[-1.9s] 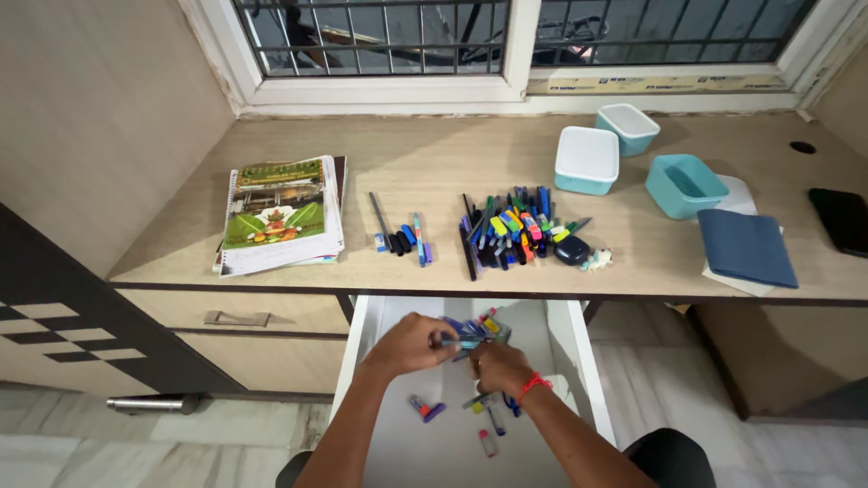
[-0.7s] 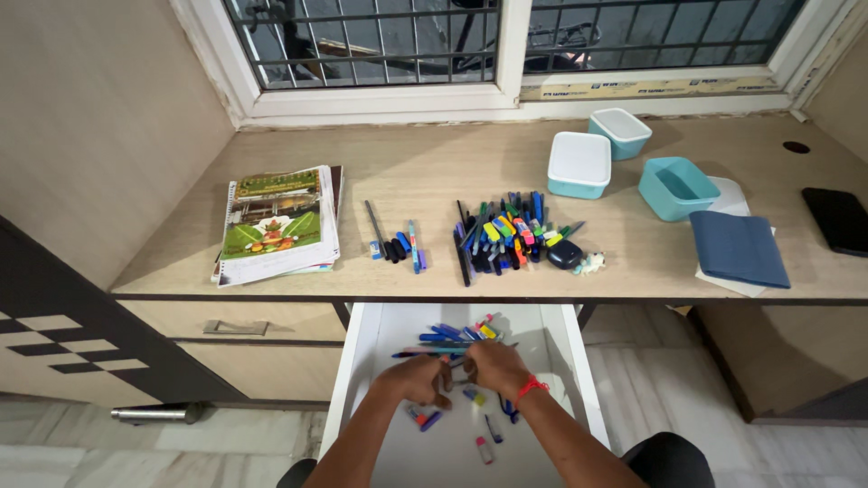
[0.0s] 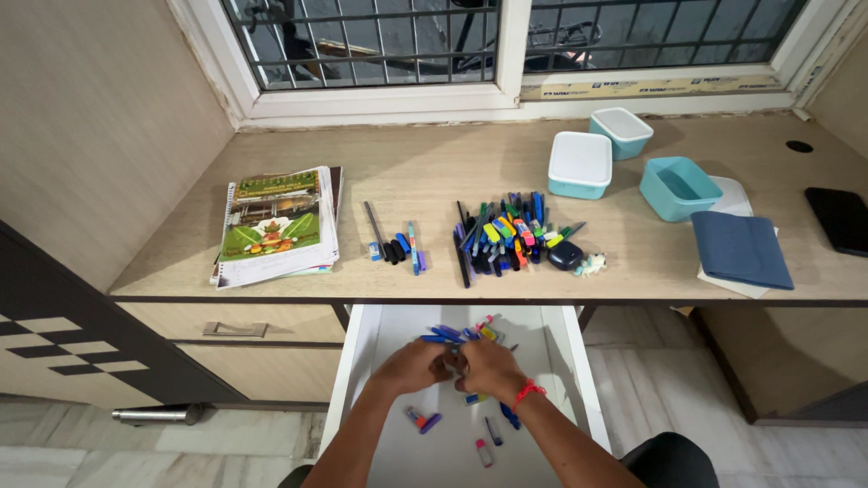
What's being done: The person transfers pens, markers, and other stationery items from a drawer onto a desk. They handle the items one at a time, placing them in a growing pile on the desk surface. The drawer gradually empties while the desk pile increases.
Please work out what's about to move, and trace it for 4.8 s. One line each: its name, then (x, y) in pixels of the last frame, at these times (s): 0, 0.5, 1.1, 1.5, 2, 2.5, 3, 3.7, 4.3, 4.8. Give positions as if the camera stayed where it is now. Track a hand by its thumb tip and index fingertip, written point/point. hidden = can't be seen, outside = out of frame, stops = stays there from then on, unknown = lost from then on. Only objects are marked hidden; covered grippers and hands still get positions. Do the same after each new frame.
short grey-green pencil: hidden hidden hidden (440, 303) (441, 284) (402, 257) (419, 255) (414, 249) stops
left hand: (448, 376)/(450, 361) (459, 342)/(455, 342) (439, 307)/(434, 297) (449, 315)/(438, 305) (449, 313)/(446, 305) (407, 286)/(398, 268) (408, 275)/(402, 274) (425, 283)/(421, 266) (428, 285)/(417, 262) (421, 300)/(415, 280)
right hand: (462, 389)/(467, 373) (455, 372)/(460, 365) (447, 359)/(452, 358) (448, 338)/(445, 335) (445, 336)/(447, 329) (432, 343)/(444, 346) (434, 333)/(448, 338) (433, 331)/(446, 333) (458, 368)/(460, 344) (470, 392)/(469, 369)

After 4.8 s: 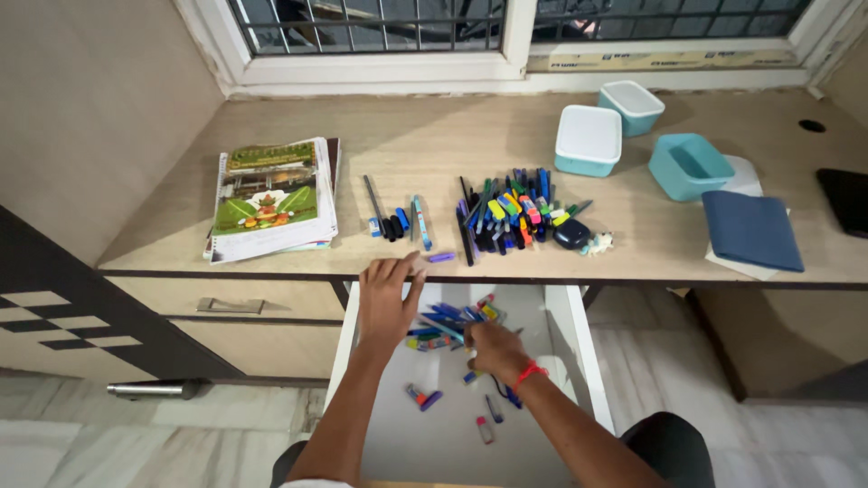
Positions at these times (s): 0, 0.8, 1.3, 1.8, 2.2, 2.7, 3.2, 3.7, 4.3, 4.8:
light blue and pink pen: (445, 329) (451, 340) (449, 325) (447, 306) (445, 286) (408, 272) (433, 263) (455, 249) (457, 235) (452, 236)
left hand: (425, 275)/(418, 254) (456, 310)/(451, 307) (432, 342)/(448, 317) (444, 319)/(447, 306) (446, 289)/(437, 283) (387, 256)/(399, 263) (458, 310)/(450, 315) (461, 326)/(458, 324) (452, 351)/(453, 340) (447, 370)/(448, 352)
right hand: (471, 367)/(470, 344) (462, 359)/(464, 340) (460, 330)/(460, 320) (458, 308)/(455, 293) (458, 302)/(468, 274) (451, 304)/(450, 292) (467, 291)/(469, 282) (476, 282)/(480, 274) (473, 272)/(474, 263) (452, 294)/(456, 289)

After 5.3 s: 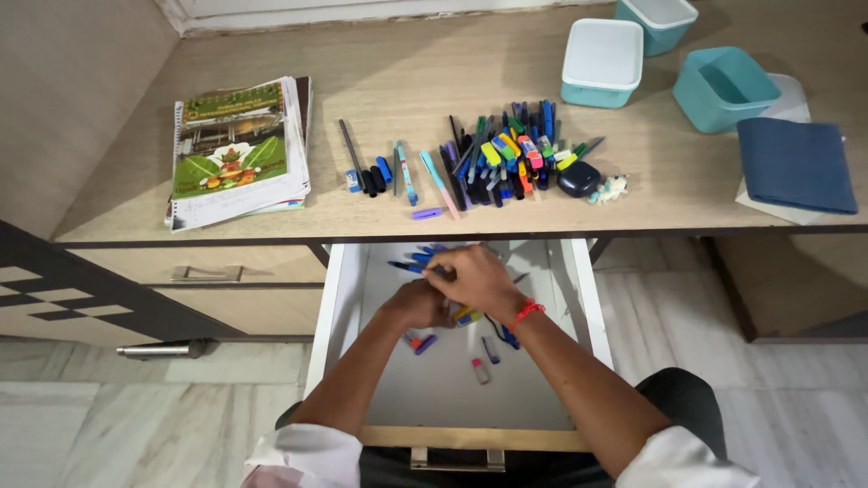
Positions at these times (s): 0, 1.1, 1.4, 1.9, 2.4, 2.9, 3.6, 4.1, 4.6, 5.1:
yellow pen cap: (462, 312) (448, 310) (443, 309) (441, 284) (433, 258) (436, 244) (450, 204) (441, 205) stops
left hand: (452, 328)/(440, 312) (461, 328)/(459, 310) (437, 326)/(443, 306) (442, 295)/(438, 284) (433, 268)/(432, 250) (428, 234)/(422, 238) (433, 314)/(432, 291) (409, 335)/(417, 298) (410, 335)/(425, 311) (425, 351)/(441, 332)
right hand: (427, 276)/(429, 268) (429, 271)/(429, 264) (431, 271)/(432, 265) (441, 264)/(438, 254) (445, 272)/(440, 237) (446, 250)/(446, 235) (457, 221)/(461, 212) (444, 220)/(451, 209) (445, 223)/(454, 205) (442, 235)/(453, 222)

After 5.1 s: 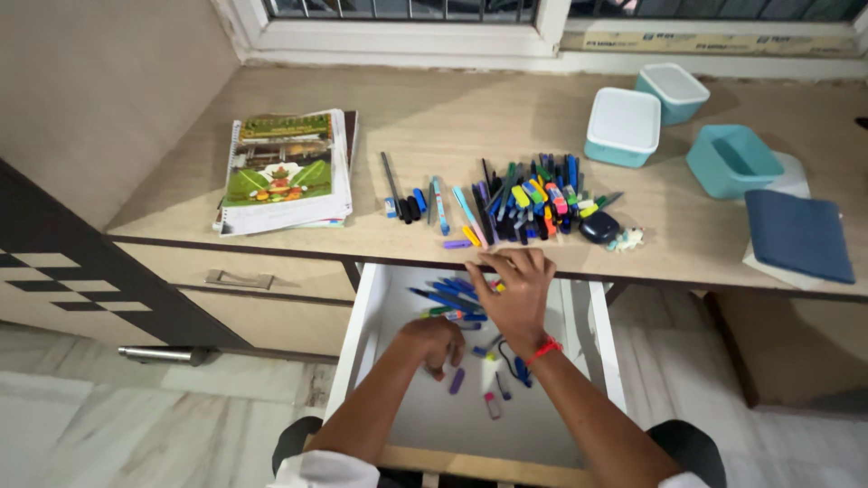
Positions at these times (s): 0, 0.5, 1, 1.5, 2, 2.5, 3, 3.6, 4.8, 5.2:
lead case with orange cap: (437, 369) (434, 367) (444, 343) (452, 311) (463, 269) (461, 272) (482, 252) (483, 230) stops
blue pen with dark tip: (439, 298) (439, 298) (439, 298) hidden hidden hidden hidden hidden (460, 287) (457, 291)
left hand: (435, 381)/(453, 364) (436, 377)/(439, 363) (434, 353)/(440, 347) (459, 329)/(457, 322) (462, 273)/(459, 268) (457, 266)/(456, 272) (466, 278)/(452, 273) (463, 323)/(458, 313) (442, 316)/(447, 296) (439, 326)/(443, 306)
right hand: (469, 267)/(481, 256) (471, 277)/(478, 274) (454, 294)/(462, 291) (457, 294)/(464, 286) (471, 287)/(469, 261) (472, 279)/(471, 265) (493, 263)/(491, 246) (491, 245)/(495, 230) (486, 249)/(491, 238) (457, 293)/(470, 296)

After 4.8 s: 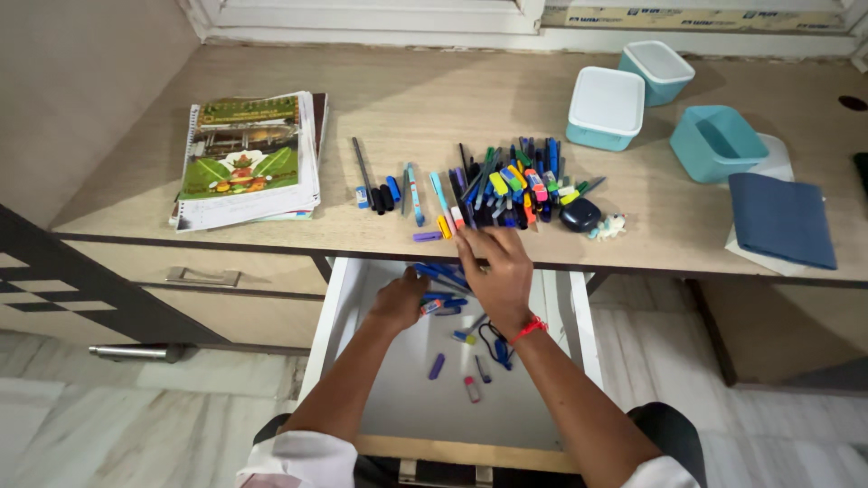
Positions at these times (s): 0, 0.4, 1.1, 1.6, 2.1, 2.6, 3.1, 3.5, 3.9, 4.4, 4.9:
blue pen with dark tip: (438, 275) (435, 280) (434, 297) (439, 296) (398, 257) (387, 254) (392, 258) (391, 259) (428, 224) (457, 200) (451, 201)
left hand: (419, 306)/(424, 285) (417, 316)/(421, 296) (428, 325)/(430, 317) (446, 308)/(428, 316) (392, 239)/(413, 249) (368, 230)/(376, 232) (346, 237)/(374, 240) (343, 237)/(371, 240) (402, 245)/(431, 271) (449, 337)/(443, 326) (446, 333)/(441, 321)
right hand: (458, 238)/(463, 227) (429, 286)/(443, 287) (438, 286)/(452, 289) (465, 260)/(472, 273) (425, 292)/(445, 270) (429, 284)/(432, 265) (428, 283)/(429, 273) (431, 282)/(428, 267) (468, 255)/(470, 240) (478, 236)/(484, 226) (465, 232)/(469, 225)

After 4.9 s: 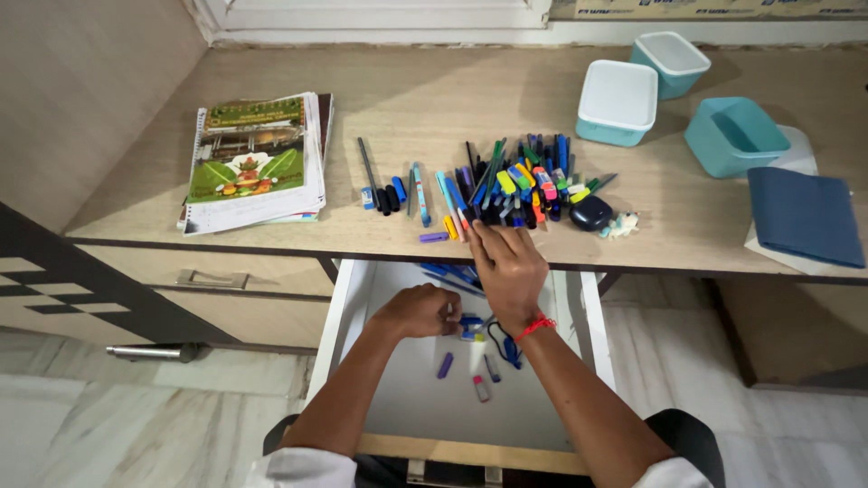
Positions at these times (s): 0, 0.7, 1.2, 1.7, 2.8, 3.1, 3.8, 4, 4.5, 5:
short green pen: hidden hidden hidden (431, 329) hidden hidden (427, 246) (414, 234) (408, 226) (400, 215)
left hand: (455, 333)/(450, 320) (456, 330)/(449, 316) (439, 329)/(432, 296) (416, 340)/(417, 314) (438, 342)/(427, 321) (436, 328)/(427, 318) (413, 263)/(429, 229) (409, 249)/(411, 224) (411, 240)/(407, 229) (416, 239)/(413, 223)
right hand: (472, 232)/(476, 224) (465, 233)/(471, 219) (460, 242)/(467, 234) (424, 296)/(433, 291) (420, 312)/(430, 303) (423, 311)/(432, 304) (448, 282)/(448, 262) (451, 279)/(451, 259) (452, 274)/(452, 253) (448, 276)/(447, 265)

